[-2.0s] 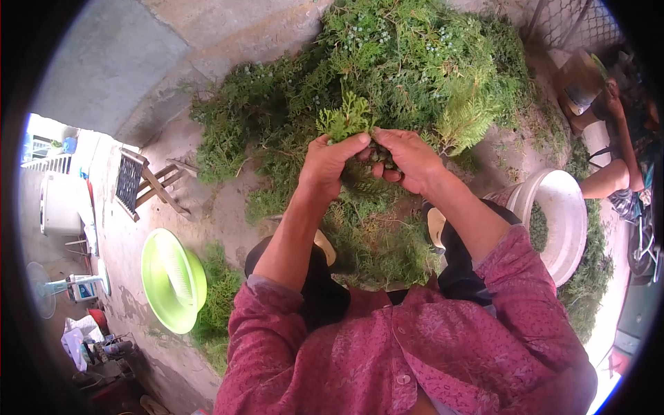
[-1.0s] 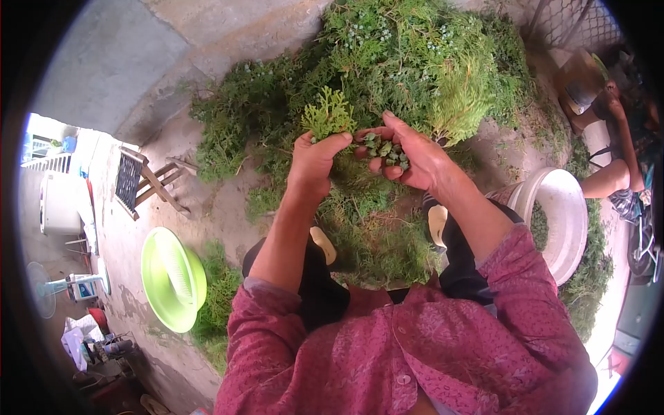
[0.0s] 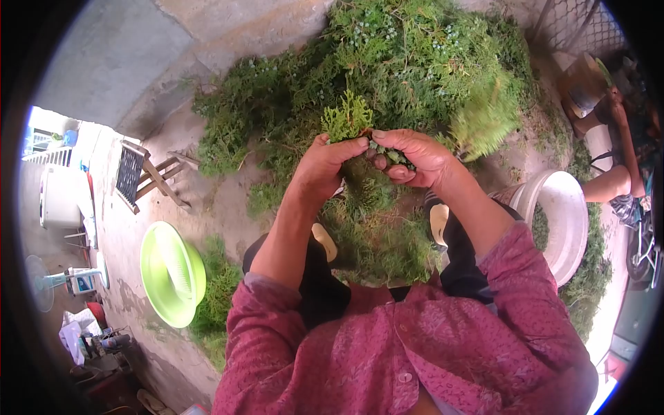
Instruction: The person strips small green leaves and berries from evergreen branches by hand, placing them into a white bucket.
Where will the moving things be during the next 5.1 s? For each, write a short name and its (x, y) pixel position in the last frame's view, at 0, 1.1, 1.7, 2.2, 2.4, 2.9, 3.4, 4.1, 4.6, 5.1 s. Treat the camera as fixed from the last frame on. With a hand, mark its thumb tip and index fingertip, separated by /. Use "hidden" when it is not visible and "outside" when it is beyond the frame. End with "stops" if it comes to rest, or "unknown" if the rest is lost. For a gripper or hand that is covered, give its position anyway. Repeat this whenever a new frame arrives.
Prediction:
long evergreen branch with thick woody stem: (350, 129) (344, 126) (366, 121) (398, 130) (401, 137) (367, 169) (368, 174) (377, 169) (359, 168) (350, 178)
large handful of green berries: (390, 155) (382, 143) hidden hidden hidden hidden hidden hidden hidden hidden
left hand: (364, 141)/(365, 132) (358, 134)/(358, 125) (371, 136)/(370, 127) (373, 150)/(363, 143) (371, 157)/(359, 150) (343, 172)/(340, 163) (338, 177)/(337, 166) (349, 177)/(359, 166) (325, 186)/(345, 171) (336, 172)/(339, 167)
right hand: (380, 131)/(373, 146) (372, 140)/(373, 132) (427, 122)/(423, 114) (559, 210)/(570, 198) (529, 180)/(527, 174) (344, 182)/(340, 165) (343, 176)/(342, 161) (418, 153)/(410, 153) (345, 171)/(342, 154) (354, 236)/(347, 242)

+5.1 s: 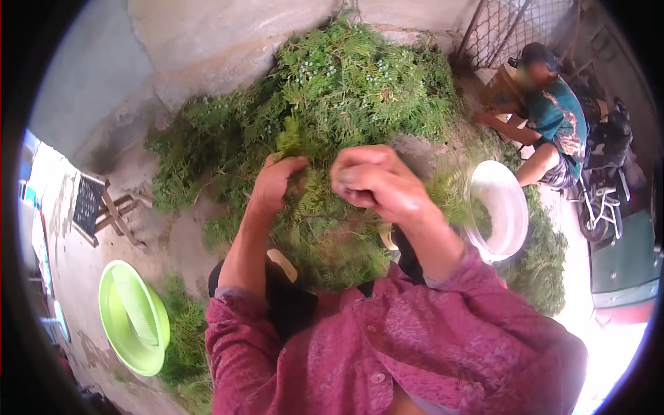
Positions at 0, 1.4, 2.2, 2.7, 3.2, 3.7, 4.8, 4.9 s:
long evergreen branch with thick woody stem: (309, 187) (168, 145) (207, 388) hidden hidden hidden hidden hidden
bushy evergreen branch with thin stem: hidden hidden hidden hidden hidden (314, 201) (310, 107) (314, 108)
left hand: (307, 166)/(309, 163) (101, 163)/(111, 172) outside (169, 343)/(154, 340) (318, 214)/(312, 215) (312, 212)/(309, 215) (302, 136)/(302, 146) (313, 140)/(311, 150)
right hand: (343, 177)/(337, 186) (483, 227)/(483, 216) (477, 193)/(476, 178) (394, 148)/(388, 127) (377, 157)/(377, 149) (384, 151)/(386, 145) (338, 114)/(325, 131) (330, 114)/(318, 128)

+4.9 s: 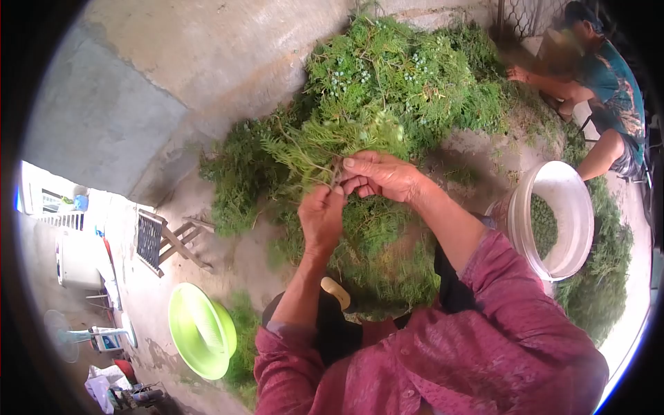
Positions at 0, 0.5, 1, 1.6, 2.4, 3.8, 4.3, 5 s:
bushy evergreen branch with thin stem: (332, 150) (349, 145) (348, 155) (324, 171) (337, 167) (295, 182) (328, 184) (322, 188)
left hand: (338, 187)/(338, 197) (324, 197)/(319, 184) (344, 180)/(322, 158) (331, 178)/(325, 167) (341, 185)/(341, 169) (274, 191)/(281, 173) (337, 200)/(341, 191) (335, 199)/(332, 187)
right hand: (348, 160)/(342, 171) (353, 167)/(352, 168) (344, 198)/(343, 195) (358, 162)/(361, 160) (374, 154)/(374, 148) (341, 243)/(331, 238) (351, 203)/(352, 204) (354, 186)/(353, 193)

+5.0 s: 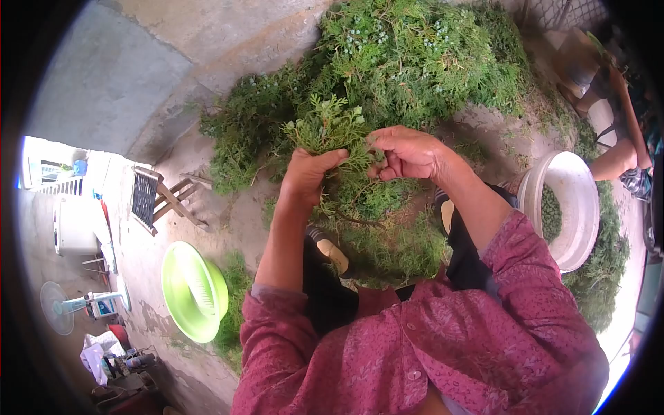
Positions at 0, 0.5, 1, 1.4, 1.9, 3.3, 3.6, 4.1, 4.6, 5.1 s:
bushy evergreen branch with thin stem: (332, 139) (333, 139) (310, 139) (303, 139) (315, 127) (336, 126) (340, 125) (340, 124) (334, 126) (334, 129)
small handful of green berries: (378, 157) (378, 162) (401, 143) (383, 127) (375, 141) (376, 139) (369, 143) (373, 139) (373, 139) (372, 151)
left hand: (346, 151)/(344, 138) (343, 150)/(342, 137) (318, 151)/(314, 146) (323, 147)/(320, 135) (336, 133)/(310, 117) (367, 143)/(365, 143) (371, 151)/(365, 146) (367, 144)/(366, 142) (364, 142)/(363, 139) (352, 144)/(350, 141)
right hand: (369, 140)/(365, 147) (367, 152)/(361, 143) (387, 136)/(386, 129) (390, 94)/(371, 115) (389, 94)/(363, 128) (393, 95)/(357, 130) (385, 100)/(348, 132) (392, 97)/(353, 129) (391, 98)/(354, 128) (366, 142)/(365, 137)

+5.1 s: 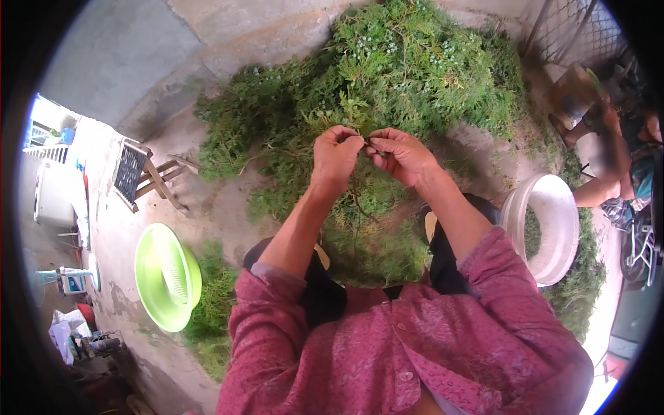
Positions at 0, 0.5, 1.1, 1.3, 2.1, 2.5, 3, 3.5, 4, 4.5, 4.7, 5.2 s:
bushy evergreen branch with thin stem: (345, 122) (360, 148) (354, 121) (351, 116) (379, 109) (351, 110) (351, 108) (348, 125) (337, 143) (324, 144) (331, 146) (324, 144)
small handful of green berries: hidden hidden hidden hidden hidden hidden hidden hidden hidden (423, 108) (406, 111) (373, 135)
left hand: (361, 139)/(359, 137) (340, 127)/(340, 124) (332, 114)/(339, 125) (338, 121)/(346, 128) (403, 120)/(394, 106) (360, 121)/(360, 114) (360, 122)/(362, 114) (360, 137)/(364, 132) (343, 157)/(351, 156) (330, 147)/(332, 149) (323, 135)/(325, 139) (315, 132)/(324, 136)
right hand: (374, 140)/(373, 135) (559, 203)/(569, 197) (344, 158)/(351, 151) (327, 154)/(334, 149) (395, 147)/(395, 148) (368, 163)/(374, 156) (386, 119)/(388, 99) (374, 132)/(374, 108) (367, 149)/(373, 147) (419, 97)/(416, 103) (406, 97)/(400, 104) (370, 116)/(357, 124)

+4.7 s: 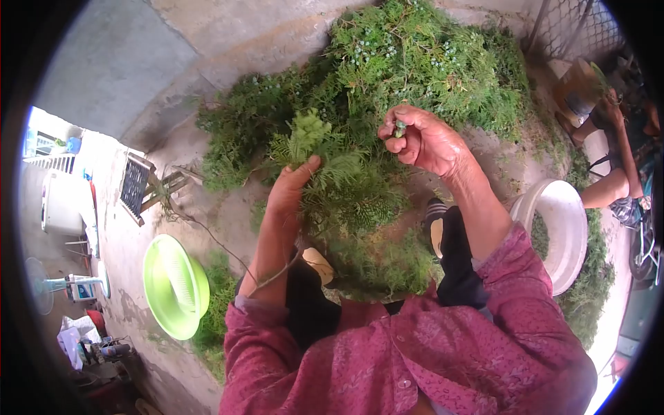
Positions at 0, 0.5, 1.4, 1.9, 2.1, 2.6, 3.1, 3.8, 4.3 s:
bushy evergreen branch with thin stem: (324, 166) (316, 165) (321, 168) (284, 172) (284, 170) (292, 176) (322, 179) (286, 184) (303, 184)
small handful of green berries: (399, 129) (365, 156) (384, 148) (396, 144) (381, 161) hidden hidden (397, 149) (361, 188)
left hand: (314, 155)/(318, 159) (305, 155)/(316, 156) (329, 180)/(333, 158) (282, 177)/(292, 175) (276, 175)/(288, 174) (290, 182)/(295, 165) (323, 193)/(329, 177) (292, 204)/(296, 188) (308, 199)/(312, 186)
right hand: (398, 113)/(393, 121) (360, 136)/(349, 144) (352, 156)/(347, 146) (394, 132)/(390, 136) (367, 143)/(364, 148) (344, 175)/(339, 174) (353, 164)/(351, 156) (386, 137)/(384, 141) (343, 177)/(336, 170)

